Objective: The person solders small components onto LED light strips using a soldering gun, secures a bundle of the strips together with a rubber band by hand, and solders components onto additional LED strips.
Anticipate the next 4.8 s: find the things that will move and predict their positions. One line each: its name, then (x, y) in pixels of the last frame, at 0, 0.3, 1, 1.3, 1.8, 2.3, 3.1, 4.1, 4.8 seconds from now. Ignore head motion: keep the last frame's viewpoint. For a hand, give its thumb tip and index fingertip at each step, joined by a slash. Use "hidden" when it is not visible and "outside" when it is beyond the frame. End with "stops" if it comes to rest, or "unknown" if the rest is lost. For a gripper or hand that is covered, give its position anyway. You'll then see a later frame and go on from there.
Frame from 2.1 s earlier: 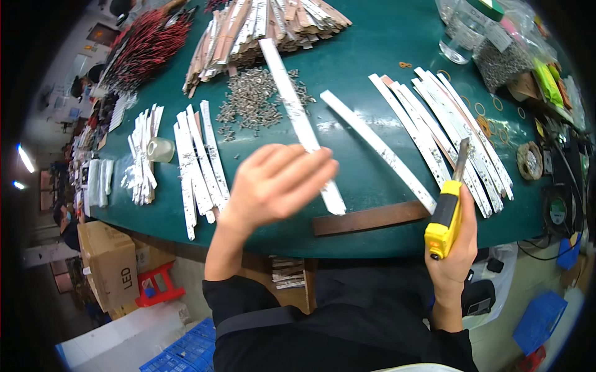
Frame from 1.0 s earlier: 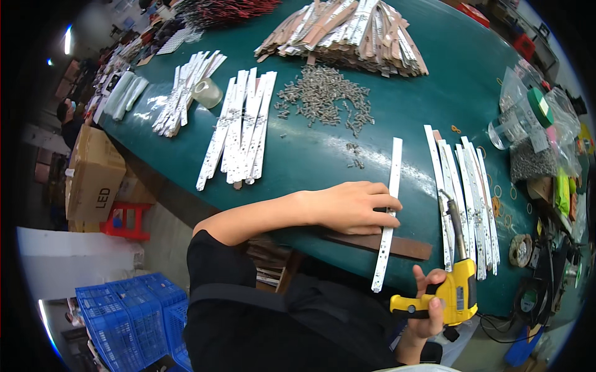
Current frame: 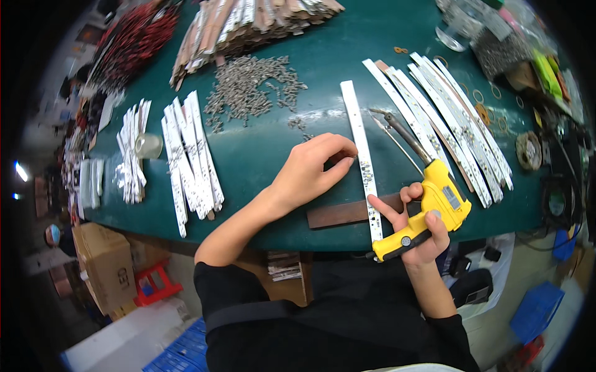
yellow soldering gun: (441, 195) (443, 196) (443, 195) (443, 194) (444, 192) (462, 228) (445, 228) (456, 192) (488, 204)
white LED strip: (365, 166) (364, 162) (364, 163) (365, 163) (368, 167) (369, 173) (369, 173) (369, 173) (346, 150)
left hand: (350, 160)/(353, 152) (349, 167)/(353, 159) (348, 168)/(354, 162) (347, 168)/(354, 162) (350, 172)/(358, 167) (353, 172)/(356, 160) (353, 170)/(355, 162) (359, 168)/(358, 162) (347, 207)/(356, 204)
right hand: (432, 220)/(421, 179) (430, 220)/(420, 178) (431, 220)/(419, 177) (431, 219)/(418, 176) (433, 219)/(418, 178) (444, 253)/(458, 193) (424, 260)/(438, 196) (449, 203)/(466, 172) (481, 200)/(516, 188)

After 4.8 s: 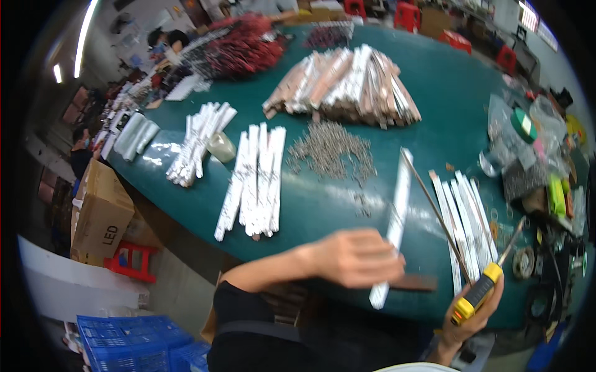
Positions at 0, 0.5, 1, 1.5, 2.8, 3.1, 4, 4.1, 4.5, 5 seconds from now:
yellow soldering gun: (480, 290) (405, 309) (443, 267) (448, 279) (449, 277) (454, 279) (450, 306) (449, 306) (450, 304) (481, 303)
white LED strip: (441, 220) (389, 239) (390, 239) (397, 245) (393, 243) (394, 243) stops
left hand: (381, 270)/(390, 268) (261, 211)/(273, 201) (268, 201)/(280, 191) (316, 179)/(311, 174) (381, 243)/(387, 238) (381, 244)/(387, 240) stops
right hand: (475, 289)/(503, 279) (392, 317)/(423, 289) (426, 283)/(430, 251) (428, 296)/(436, 262) (433, 296)/(436, 263) (438, 300)/(442, 264) (430, 326)/(449, 286) (429, 327)/(448, 285) (429, 324)/(451, 283) (459, 312)/(495, 280)

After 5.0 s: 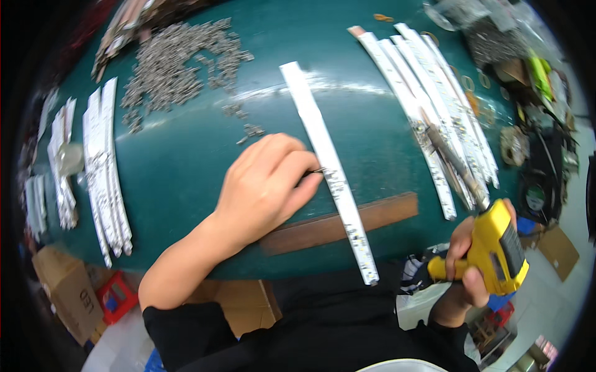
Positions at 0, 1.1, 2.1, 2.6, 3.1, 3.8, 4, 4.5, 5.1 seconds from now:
yellow soldering gun: (496, 244) (426, 245) (493, 236) (478, 197) (468, 192) (470, 189) (470, 189) (471, 190) (428, 203)
white LED strip: (418, 123) (379, 136) (332, 180) (332, 180) (332, 180) (332, 180) (332, 180) (332, 180) (317, 179)
left hand: (309, 176)/(311, 166) (342, 244)/(363, 235) (130, 198)/(139, 172) (308, 184)/(326, 149) (210, 136)/(213, 91) (235, 72)/(245, 62) (235, 90)/(244, 80) (263, 113)/(271, 101) (294, 164)/(298, 157)
right hand: (469, 269)/(505, 196) (403, 245)/(450, 214) (460, 267)/(480, 188) (473, 223)/(463, 171) (467, 218)/(454, 168) (468, 215)/(455, 170) (469, 214)/(455, 168) (473, 218)/(458, 172) (428, 238)/(402, 191)

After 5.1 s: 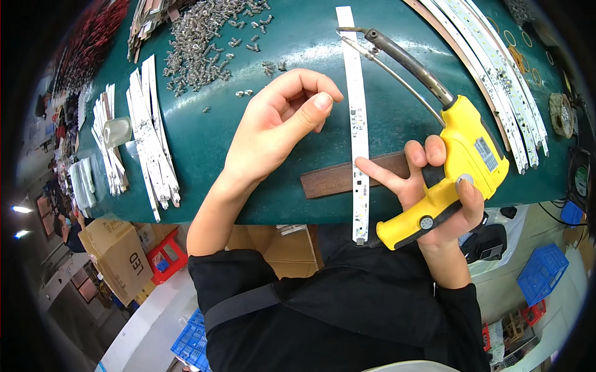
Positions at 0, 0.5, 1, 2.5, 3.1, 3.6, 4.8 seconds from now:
yellow soldering gun: (470, 149) (470, 153) (469, 150) (491, 222) (481, 225) (544, 196) (546, 210)
white LED strip: (359, 123) (361, 124) (361, 125) (371, 133) stops
small metal component: hidden (345, 110) (354, 103) (357, 121) (355, 122) stops
left hand: (330, 104)/(336, 99) (338, 112)/(340, 100) (346, 106)/(346, 98) (348, 128)/(350, 114) unknown
right hand: (471, 189)/(443, 134) (463, 195)/(444, 122) (459, 196)/(440, 116) (467, 253)/(493, 161) (449, 258)/(477, 174) (518, 195)/(564, 172) (518, 213)/(555, 168)

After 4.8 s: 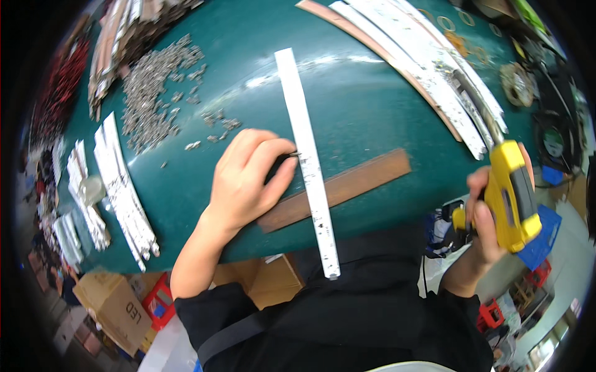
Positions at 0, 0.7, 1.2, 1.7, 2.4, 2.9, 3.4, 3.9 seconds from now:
yellow soldering gun: (510, 191) (504, 161) (531, 202) (394, 250) (419, 152) (405, 163) (423, 156) (412, 157)
white LED strip: (309, 162) (302, 166) (128, 183) hidden hidden hidden hidden hidden
white LED strip: hidden (436, 68) (414, 62) (285, 147) (290, 138) (298, 152) (294, 148) (302, 140)
small metal component: hidden hidden hidden hidden hidden hidden (266, 149) (293, 139)
left hand: (288, 161)/(289, 149) (311, 217)/(332, 222) (146, 203)/(150, 186) (163, 153)/(164, 139) (200, 94)/(200, 82) (212, 134)/(212, 129) (264, 152)/(264, 139) (285, 146)/(286, 136)
right hand: (477, 204)/(514, 145) (488, 152)/(527, 137) (501, 176)/(554, 181) (367, 254)/(411, 212) (401, 189)/(381, 137) (383, 199)/(366, 143) (421, 206)/(388, 152) (390, 205)/(368, 143)

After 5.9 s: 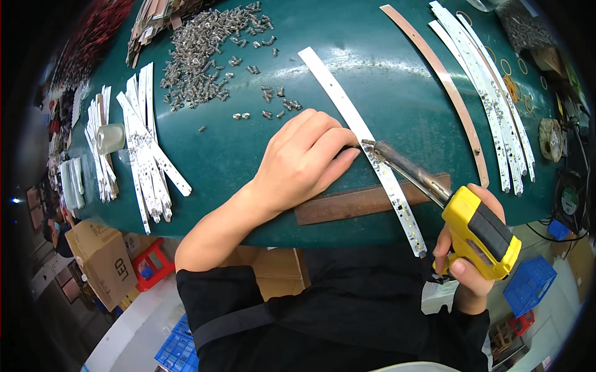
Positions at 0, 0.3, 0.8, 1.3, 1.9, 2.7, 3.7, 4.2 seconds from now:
yellow soldering gun: (477, 228) (479, 227) (514, 242) (487, 185) (484, 219) (469, 182) (476, 175) (477, 175)
white LED strip: (369, 147) (369, 147) (369, 147) (369, 147) (293, 134) hidden hidden hidden
copper-backed white LED strip: (450, 87) (450, 87) (450, 87) (450, 87) (427, 126) (370, 132) stops
left hand: (346, 150)/(351, 140) (347, 150)/(351, 139) (347, 150)/(349, 142) (363, 202)/(386, 191) (309, 192)/(336, 188) (191, 153)/(193, 137) (350, 131)/(360, 121) (349, 132)/(357, 124)
right hand: (453, 269)/(468, 181) (454, 267)/(467, 178) (492, 272)/(524, 187) (477, 192)/(509, 160) (466, 222)/(515, 193) (452, 225)/(432, 152) (459, 213)/(440, 149) (456, 214)/(439, 150)

